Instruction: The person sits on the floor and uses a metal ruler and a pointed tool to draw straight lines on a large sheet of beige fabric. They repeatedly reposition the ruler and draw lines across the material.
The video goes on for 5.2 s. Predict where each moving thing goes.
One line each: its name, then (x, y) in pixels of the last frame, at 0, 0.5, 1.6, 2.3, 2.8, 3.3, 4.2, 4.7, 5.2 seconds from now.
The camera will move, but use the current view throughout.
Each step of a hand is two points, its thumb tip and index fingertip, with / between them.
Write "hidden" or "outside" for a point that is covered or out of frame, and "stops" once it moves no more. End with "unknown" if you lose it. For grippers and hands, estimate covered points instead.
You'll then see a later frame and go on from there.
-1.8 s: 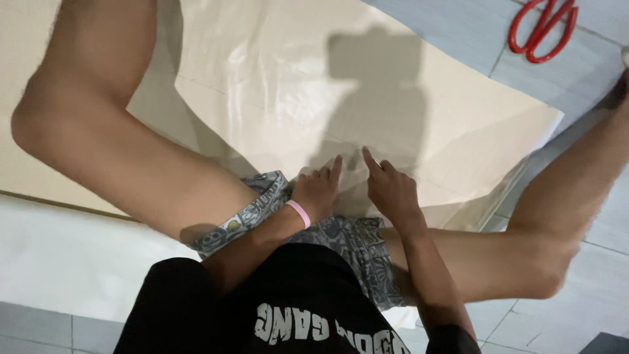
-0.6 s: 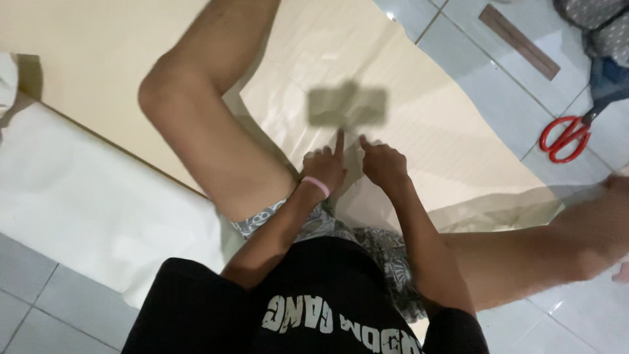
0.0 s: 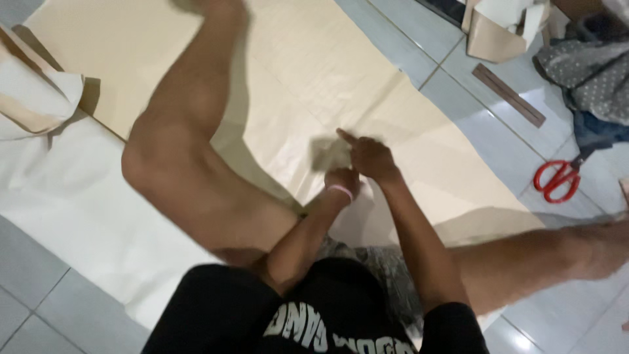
metal ruler: (508, 95) (508, 95) (508, 95) (508, 95) (508, 95) (508, 95) (484, 119) outside outside
left hand: (364, 184)/(354, 163) (327, 160)/(315, 126) (299, 112)/(279, 83) (246, 59)/(234, 32) (232, 20)/outside outside (207, 126)/(181, 107) (231, 262)/(197, 251) (229, 263)/(201, 245)
right hand: (354, 150)/(342, 127) (353, 165)/(338, 147) (307, 96)/(289, 70) (278, 78)/(260, 56) (278, 82)/(262, 58) (275, 82)/(261, 59) (465, 105)/(487, 95) outside outside

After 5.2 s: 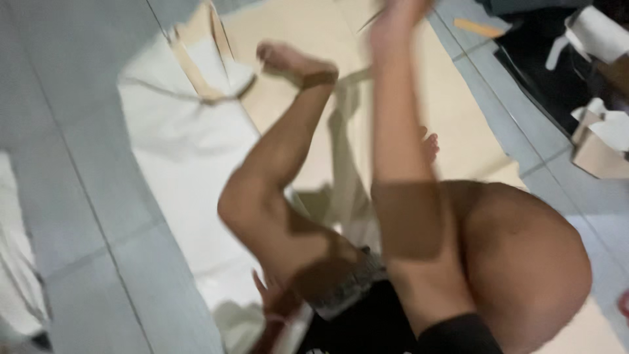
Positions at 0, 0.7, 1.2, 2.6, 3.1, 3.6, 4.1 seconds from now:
metal ruler: (378, 16) outside outside outside outside outside outside
left hand: (299, 280)/(280, 253) (270, 168)/(255, 153) (204, 159)/(197, 152) outside/(177, 9) (259, 1)/outside (266, 38)/(298, 24) (266, 39)/(299, 25)
right hand: outside outside (283, 61)/(309, 47) (306, 18)/(320, 22) (269, 48)/(305, 45) (265, 46)/(298, 38) (265, 46)/(297, 40)

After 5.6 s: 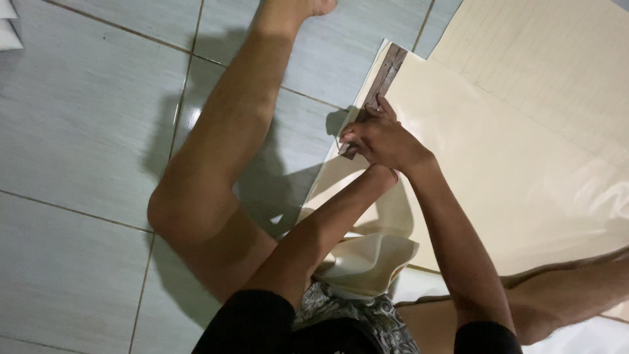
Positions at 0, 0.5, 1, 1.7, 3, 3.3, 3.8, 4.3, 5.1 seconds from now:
metal ruler: (374, 100) (372, 101) (371, 101) (371, 101) (394, 118) (387, 107) stops
small thin pointed tool: hidden hidden (408, 59) (356, 162) hidden (429, 175) (428, 176) (428, 177) (420, 118)
left hand: (376, 141)/(387, 114) (377, 134)/(391, 109) (371, 110)/(382, 91) (341, 150)/(369, 101) (366, 152)/(394, 96) (359, 142)/(384, 94) (357, 144)/(384, 99) (357, 144)/(384, 100) (356, 146)/(402, 81)
right hand: (350, 148)/(344, 140) (399, 78)/(394, 75) (424, 70)/(416, 64) (370, 179)/(363, 166) (368, 174)/(393, 136) (360, 165)/(387, 127) (359, 165)/(386, 128) (358, 167)/(385, 130) (469, 109)/(453, 105)

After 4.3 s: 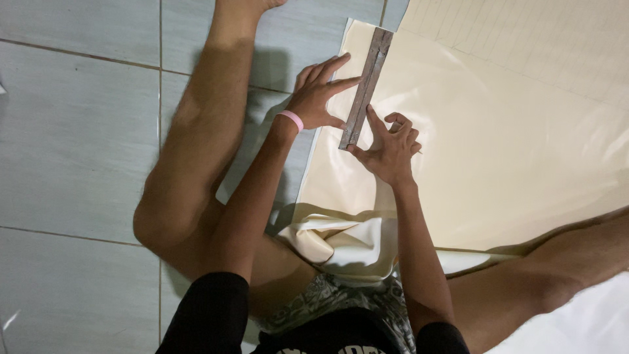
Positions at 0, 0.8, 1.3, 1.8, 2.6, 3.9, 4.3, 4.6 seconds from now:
metal ruler: (366, 89) (366, 90) (364, 91) (365, 90) (366, 89) (393, 105) stops
small thin pointed tool: (420, 152) (402, 94) (390, 53) (348, 153) (393, 85) hidden hidden (424, 167)
left hand: (343, 131)/(362, 81) (343, 133)/(378, 58) (341, 140)/(374, 60) (342, 139)/(376, 56) (343, 138)/(367, 56) (297, 147)/(297, 119) (105, 158)/(82, 150) (313, 93)/(311, 76)
right hand: (348, 153)/(369, 111) (450, 75)/(433, 74) (398, 72)/(394, 54) (365, 173)/(354, 156) (400, 98)/(392, 89) outside (434, 158)/(460, 130) (362, 158)/(394, 115)

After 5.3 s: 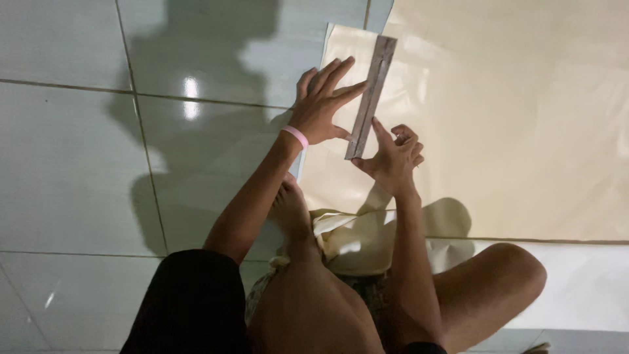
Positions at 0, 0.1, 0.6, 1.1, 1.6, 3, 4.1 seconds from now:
small thin pointed tool: hidden hidden hidden (417, 165) (418, 164) hidden (355, 166)
left hand: (349, 141)/(366, 85) (350, 143)/(368, 85) (348, 143)/(365, 81) (347, 143)/(365, 79) (347, 142)/(367, 79) (342, 145)/(377, 72) (345, 146)/(380, 65)
right hand: (354, 166)/(374, 123) (355, 168)/(375, 126) (356, 163)/(372, 126) (354, 161)/(371, 125) (354, 161)/(372, 123) (445, 106)/(452, 91) (371, 181)/(361, 168)

